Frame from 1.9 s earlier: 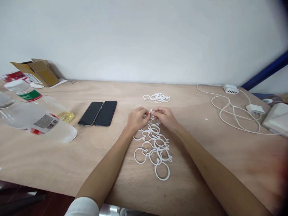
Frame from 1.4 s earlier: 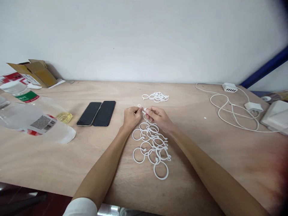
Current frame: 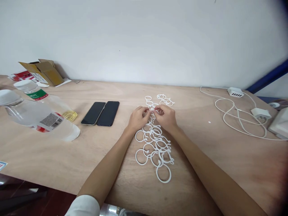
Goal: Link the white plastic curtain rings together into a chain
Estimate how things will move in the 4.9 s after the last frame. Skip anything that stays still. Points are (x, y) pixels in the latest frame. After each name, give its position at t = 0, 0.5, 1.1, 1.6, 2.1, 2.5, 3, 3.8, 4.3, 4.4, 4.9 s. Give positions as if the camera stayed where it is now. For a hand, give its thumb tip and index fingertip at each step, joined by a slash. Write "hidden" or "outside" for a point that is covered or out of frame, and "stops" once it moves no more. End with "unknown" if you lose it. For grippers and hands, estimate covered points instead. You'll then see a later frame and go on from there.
white plastic curtain ring: hidden hidden hidden hidden (159, 104) (152, 110) (146, 111) (144, 109) hidden hidden hidden
left hand: (151, 111)/(150, 111) (147, 110)/(148, 112) (146, 111)/(147, 117) (148, 113)/(151, 114) (145, 113)/(150, 106) (151, 113)/(154, 107) (145, 110)/(148, 110) (144, 108)/(144, 115) (142, 114)/(149, 109) (141, 110)/(147, 108) (147, 109)/(148, 109)
right hand: (154, 110)/(153, 110) (148, 108)/(149, 114) (147, 108)/(150, 117) (158, 102)/(154, 106) (160, 107)/(158, 106) (152, 108)/(152, 114) (145, 110)/(147, 112) (146, 108)/(145, 113) (155, 113)/(152, 110) (156, 110)/(154, 109) (149, 109)/(149, 108)

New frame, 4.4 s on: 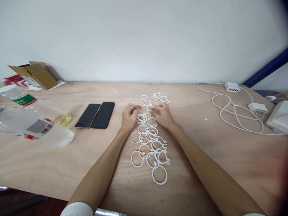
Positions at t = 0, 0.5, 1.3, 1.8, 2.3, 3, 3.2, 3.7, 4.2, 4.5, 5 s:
white plastic curtain ring: (147, 103) (147, 103) (147, 103) (147, 103) (147, 103) (145, 107) (142, 108) (141, 109) (136, 110) hidden hidden
white plastic curtain ring: (150, 109) (143, 109) (141, 112) (140, 113) hidden hidden hidden hidden hidden hidden hidden
left hand: (136, 110)/(142, 108) (142, 109)/(143, 109) (140, 111)/(142, 118) (139, 109)/(141, 115) (141, 115)/(149, 112) (143, 110)/(145, 104) (140, 109)/(142, 105) (138, 110)/(142, 108) (137, 111)/(140, 113) (140, 111)/(145, 109) (136, 111)/(141, 101)
right hand: (152, 110)/(150, 109) (143, 109)/(144, 109) (139, 110)/(143, 119) (137, 111)/(140, 119) (153, 109)/(152, 100) (147, 108)/(147, 108) (141, 107)/(142, 109) (138, 109)/(140, 114) (135, 113)/(137, 117) (146, 101)/(144, 103) (144, 101)/(143, 102)

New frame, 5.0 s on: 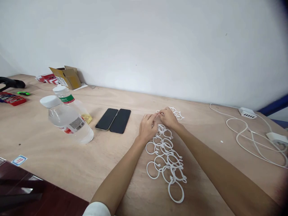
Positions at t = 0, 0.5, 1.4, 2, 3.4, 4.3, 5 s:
white plastic curtain ring: (158, 112) (161, 123) (159, 124) hidden hidden hidden hidden
white plastic curtain ring: hidden (176, 116) (176, 116) (176, 116) (167, 122) (161, 123) (160, 121)
left hand: (154, 121)/(159, 113) (159, 121)/(161, 121) (157, 123)/(159, 128) (158, 125)/(163, 122) (164, 124)/(166, 120) (159, 122)/(164, 119) (158, 119)/(159, 120)
right hand: (160, 113)/(158, 114) (162, 119)/(163, 125) (161, 123)/(161, 130) (175, 122)/(171, 117) (166, 117)/(165, 117) (164, 121)/(163, 112) (160, 120)/(162, 125)

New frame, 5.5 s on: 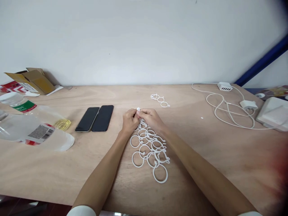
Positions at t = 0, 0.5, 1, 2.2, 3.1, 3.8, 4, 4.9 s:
white plastic curtain ring: (138, 112) (138, 110) (148, 116) hidden hidden hidden hidden hidden
white plastic curtain ring: (165, 104) (165, 104) (164, 105) (139, 110) (144, 113) hidden hidden hidden
white plastic curtain ring: (161, 100) (161, 100) (161, 100) (161, 100) (161, 100) (161, 112) stops
left hand: (137, 113)/(138, 119) (137, 112)/(139, 116) (138, 116)/(144, 109) (138, 111)/(141, 111) (142, 111)/(143, 111) (139, 116)/(145, 111) (139, 113)/(144, 109) (139, 110)/(141, 113)
right hand: (137, 111)/(140, 118) (137, 110)/(137, 117) (166, 109)/(162, 107) (140, 108)/(139, 115) (149, 104)/(147, 108) (161, 107)/(160, 107) (163, 101)/(163, 101) (138, 109)/(141, 112)

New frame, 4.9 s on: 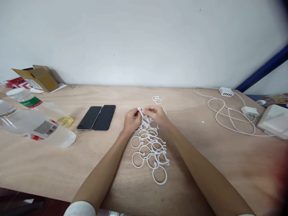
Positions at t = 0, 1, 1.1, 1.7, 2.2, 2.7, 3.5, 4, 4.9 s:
white plastic curtain ring: (158, 101) (158, 101) (158, 101) (159, 104) (144, 106) (139, 111) (142, 113) hidden hidden
white plastic curtain ring: (155, 98) (155, 98) (155, 98) (155, 98) (155, 98) (155, 98) (155, 98) (152, 103) (139, 110)
left hand: (140, 111)/(143, 114) (138, 113)/(139, 117) (140, 112)/(141, 116) (140, 116)/(147, 112) (141, 110)/(142, 107) (140, 111)/(141, 116) (142, 111)/(143, 113) (139, 114)/(144, 112) (141, 111)/(142, 114)
right hand: (141, 110)/(143, 113) (137, 116)/(136, 119) (140, 112)/(139, 116) (154, 110)/(155, 104) (146, 105)/(146, 107) (137, 111)/(140, 116) (153, 100)/(150, 101) (153, 104)/(153, 104) (139, 107)/(140, 114)

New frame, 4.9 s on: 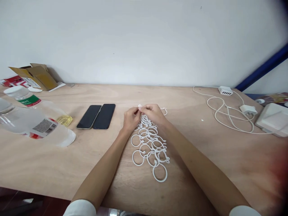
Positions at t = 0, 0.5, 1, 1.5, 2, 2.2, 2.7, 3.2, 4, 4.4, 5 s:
left hand: (141, 109)/(142, 113) (138, 111)/(140, 115) (140, 113)/(144, 109) (137, 113)/(140, 110) (126, 152)/(127, 136) (131, 173)/(128, 142) (140, 178)/(131, 139) (161, 132)/(148, 111) (167, 126)/(163, 112) (162, 135)/(164, 125) (158, 132)/(161, 123)
right hand: (140, 106)/(140, 112) (138, 112)/(139, 120) (146, 116)/(144, 117) (157, 131)/(155, 130) (170, 140)/(165, 136) (177, 170)/(179, 141) (168, 178)/(171, 145) (166, 130)/(170, 120) (175, 122)/(174, 122) (176, 119)/(174, 120) (171, 122)/(172, 117)

